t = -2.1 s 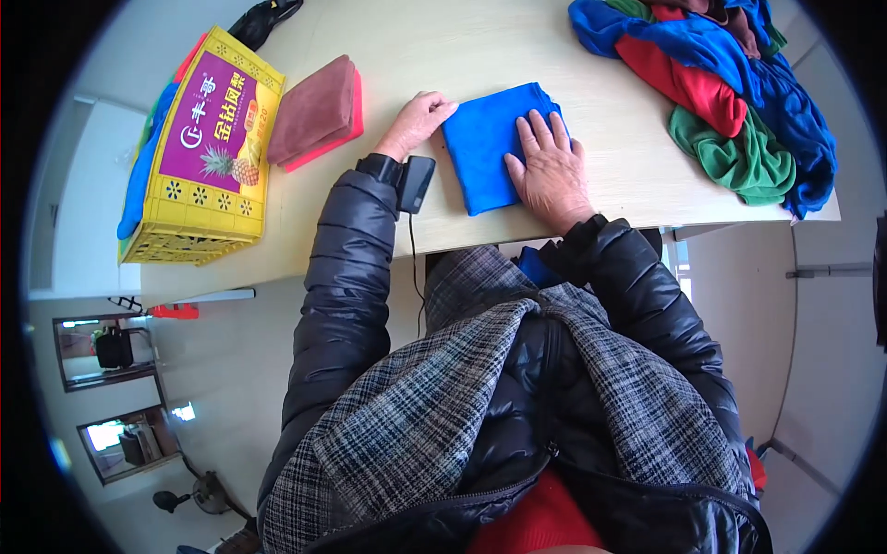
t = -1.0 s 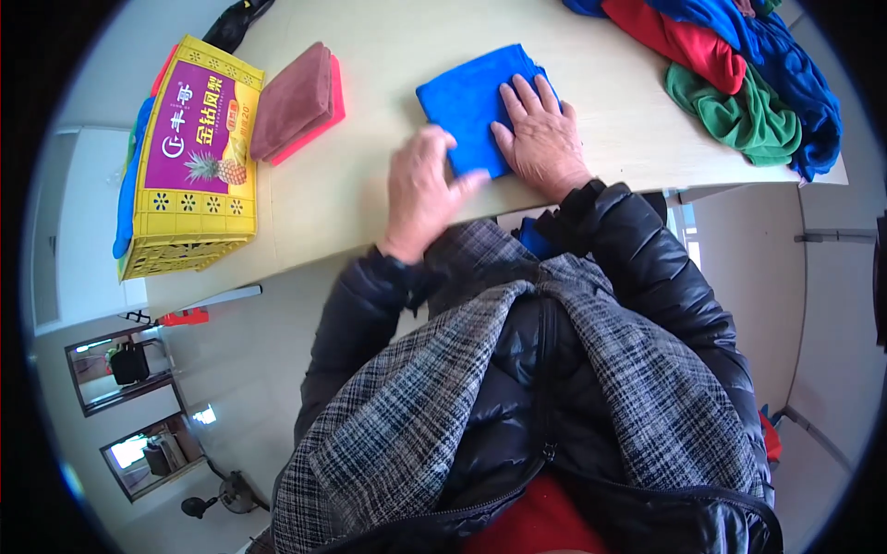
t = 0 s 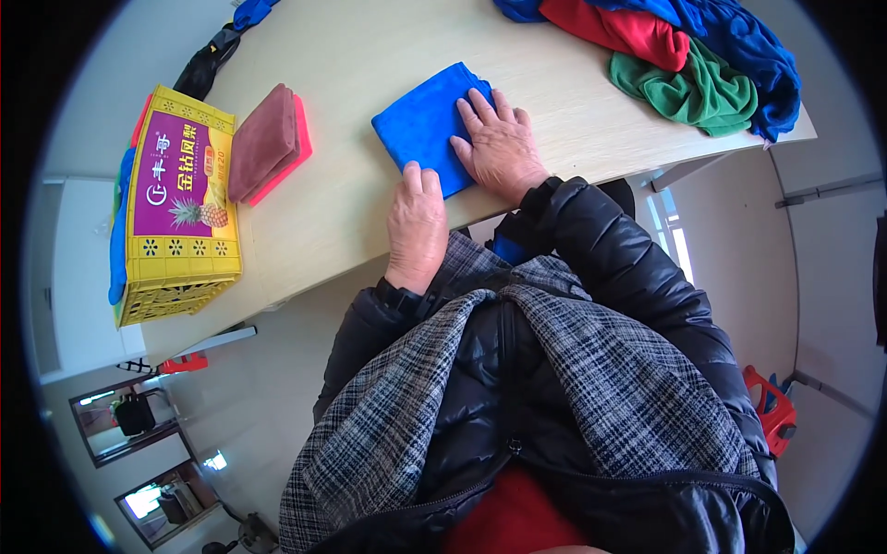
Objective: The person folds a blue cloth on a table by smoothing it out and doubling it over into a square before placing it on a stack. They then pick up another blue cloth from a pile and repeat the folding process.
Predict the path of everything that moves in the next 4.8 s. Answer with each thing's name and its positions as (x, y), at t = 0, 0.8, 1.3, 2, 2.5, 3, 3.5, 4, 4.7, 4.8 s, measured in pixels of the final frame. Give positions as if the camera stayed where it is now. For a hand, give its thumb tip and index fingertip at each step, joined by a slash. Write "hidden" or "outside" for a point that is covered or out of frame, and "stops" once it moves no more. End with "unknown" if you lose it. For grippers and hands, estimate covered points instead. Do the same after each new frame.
blue cloth: (435, 132) (448, 131) (439, 137) (446, 139) (440, 146) (448, 140) (455, 140) (455, 142) (459, 141) (451, 143)
left hand: (430, 202)/(428, 177) (417, 153)/(400, 126) (450, 140)/(420, 108) (413, 144)/(388, 111) (400, 174)/(382, 158) (455, 137)/(441, 103) (451, 129)/(427, 96) (450, 128)/(433, 98) (441, 130)/(417, 99) (423, 125)/(397, 98)
right hand: (456, 138)/(466, 100) (433, 122)/(437, 89) (451, 111)/(457, 79) (446, 131)/(449, 89) (471, 131)/(473, 109) (450, 145)/(454, 105) (480, 113)/(489, 79) (442, 153)/(447, 109) (462, 130)/(469, 96) (465, 142)/(472, 105)

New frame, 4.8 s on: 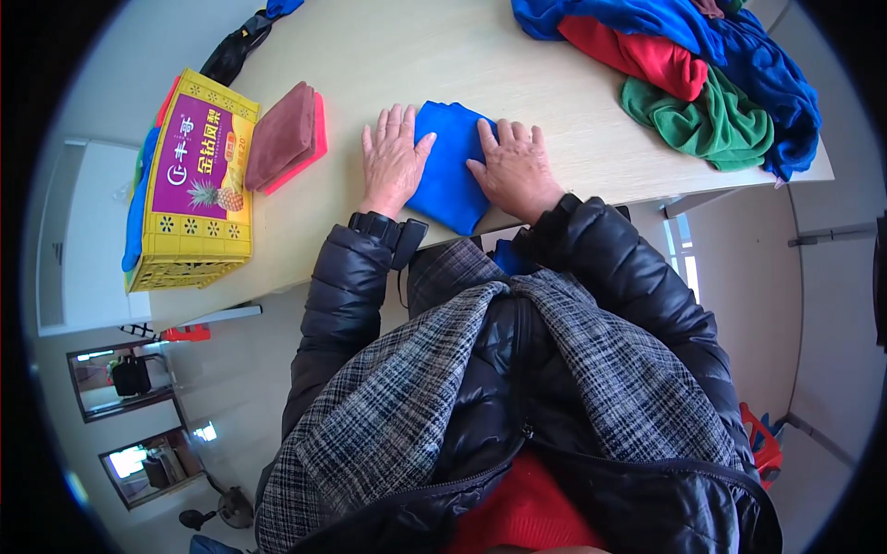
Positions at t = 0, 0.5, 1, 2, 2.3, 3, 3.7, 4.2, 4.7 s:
blue cloth: (449, 165) (438, 171) (386, 250) (269, 129) (269, 130) (272, 115) (257, 119) stops
blue cloth: (644, 19) (644, 19) (644, 19) (644, 19) (644, 19) (644, 19) outside outside (504, 13)
left hand: (433, 138)/(410, 109) (410, 215)/(392, 201) (362, 263)/(374, 250) (251, 146)/(260, 146) (253, 153)/(264, 158) (271, 125)/(287, 124) (369, 189)/(376, 186) (392, 187)/(393, 190) (375, 193)/(379, 192)
right hand: (471, 159)/(481, 123) (462, 154)/(465, 113) (422, 208)/(415, 166) (472, 189)/(465, 163) unknown

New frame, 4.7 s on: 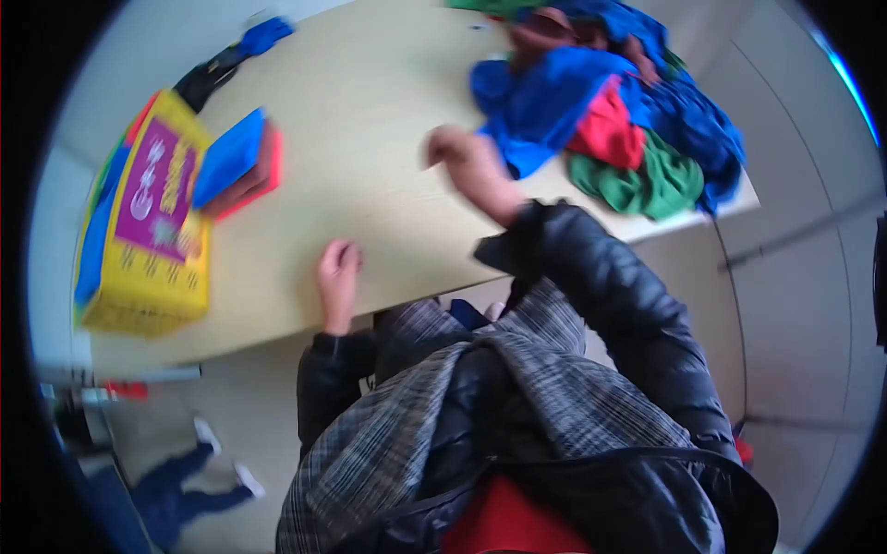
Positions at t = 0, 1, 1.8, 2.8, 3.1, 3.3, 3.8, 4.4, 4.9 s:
blue cloth: (547, 104) (513, 129) (350, 210) (331, 242) (329, 238) (315, 181) (351, 233) (354, 216) (354, 172)
left hand: (355, 247)/(358, 246) (357, 248)/(357, 243) (207, 272)/(220, 246) (219, 278)/(229, 260) (208, 264)/(216, 254) (192, 218)/(197, 212) (238, 233)/(233, 231) (180, 247)/(184, 239) (114, 268)/(122, 249)
right hand: (450, 149)/(437, 147) (383, 201)/(382, 191) (479, 244)/(465, 218) (465, 198)/(464, 176) (458, 157)/(460, 154) (541, 58)/(535, 51) (607, 133)/(595, 117) (571, 122)/(569, 127) (635, 80)/(621, 69)

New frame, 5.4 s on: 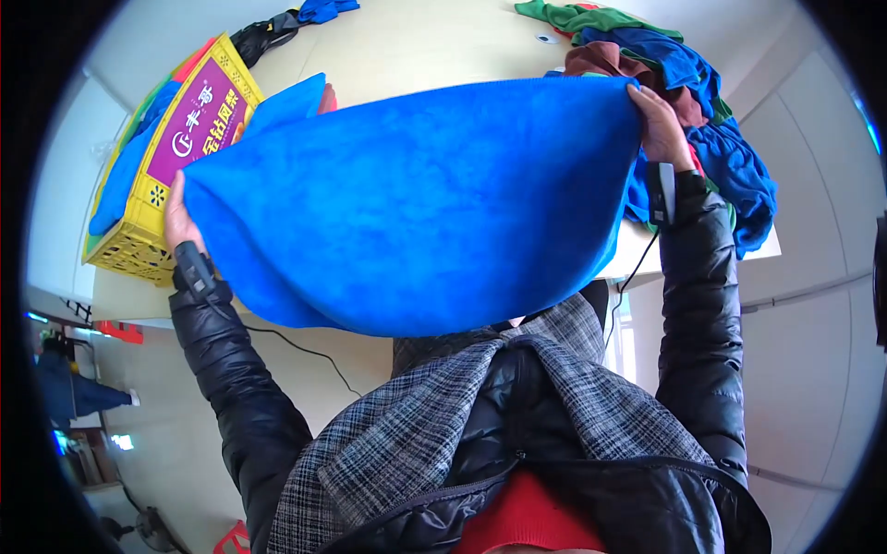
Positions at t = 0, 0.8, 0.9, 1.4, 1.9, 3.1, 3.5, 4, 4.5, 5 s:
blue cloth: (423, 208) (475, 221) (478, 221) (477, 205) (485, 231) (451, 235) (453, 234) (449, 234) (454, 236) (464, 248)
left hand: (183, 165)/(206, 155) (473, 157)/(467, 156) (480, 165)/(474, 164) (485, 176)/(481, 178) (439, 158)/(437, 161) (382, 165)/(383, 167) (385, 176)/(394, 171) (380, 181)/(386, 177) (383, 183)/(390, 181) (391, 193)/(401, 181)
right hand: (633, 82)/(623, 83) (483, 159)/(487, 159) (487, 163)/(493, 161) (492, 202)/(503, 190) (487, 205)/(498, 202) (522, 244)/(519, 237) (535, 242)/(534, 233) (539, 239)/(539, 230) (544, 242)/(544, 233) (546, 221)/(549, 216)

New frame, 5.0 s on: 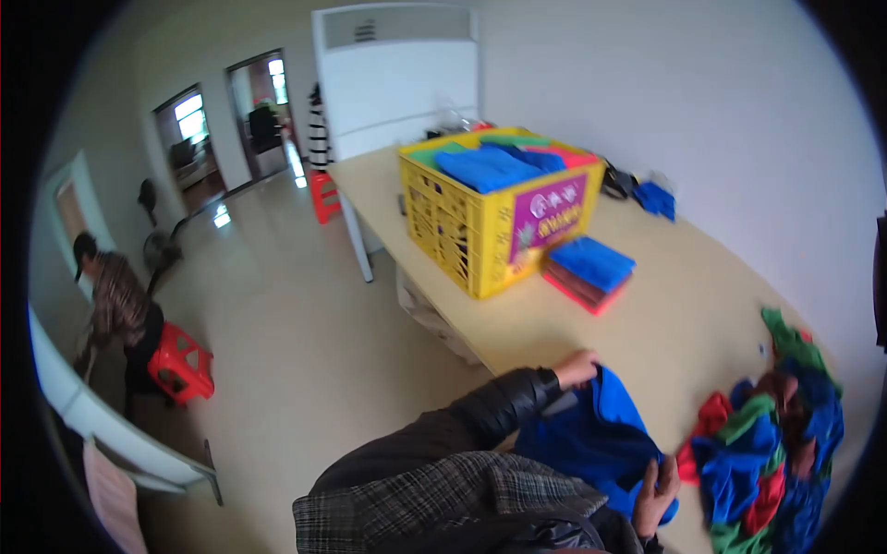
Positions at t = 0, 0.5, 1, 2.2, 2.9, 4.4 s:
blue cloth: (596, 440) (602, 429) (624, 416) (611, 362) (614, 407) (631, 387)
left hand: (591, 371)/(602, 370) (581, 363)/(587, 361) (602, 297)/(599, 302) (644, 201)/(649, 202) (557, 394)/(565, 385) (559, 330)/(568, 326)
right hand: (651, 464)/(654, 463) (669, 451)/(671, 453) (728, 451)/(742, 434) (674, 437)/(666, 434) (655, 479)/(662, 469) (707, 454)/(712, 441)

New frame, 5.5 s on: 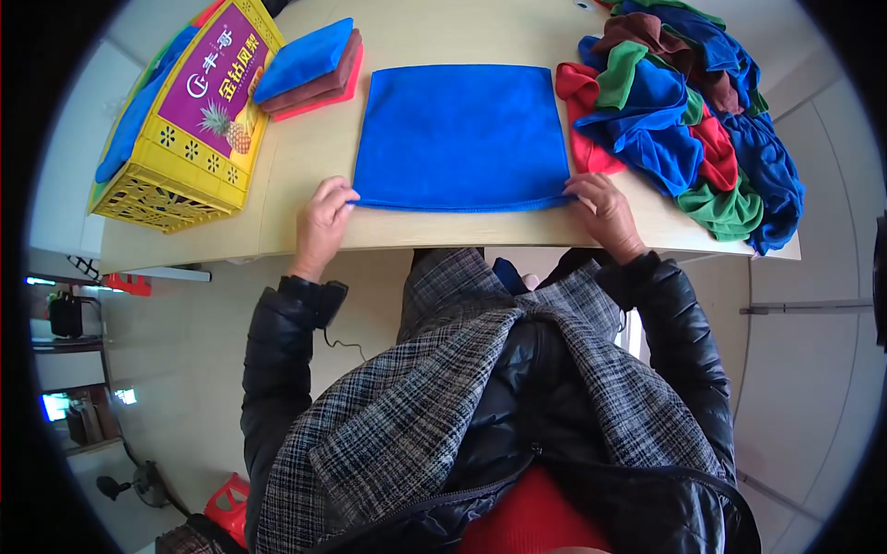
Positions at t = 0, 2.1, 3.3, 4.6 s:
blue cloth: (462, 138) (459, 159) (459, 159) (460, 143)
left hand: (344, 202)/(348, 194) (431, 106)/(422, 79) (406, 198)/(392, 162) (375, 117)/(372, 117)
right hand: (578, 199)/(572, 189) (476, 103)/(487, 76) (524, 188)/(538, 152) (541, 109)/(545, 110)

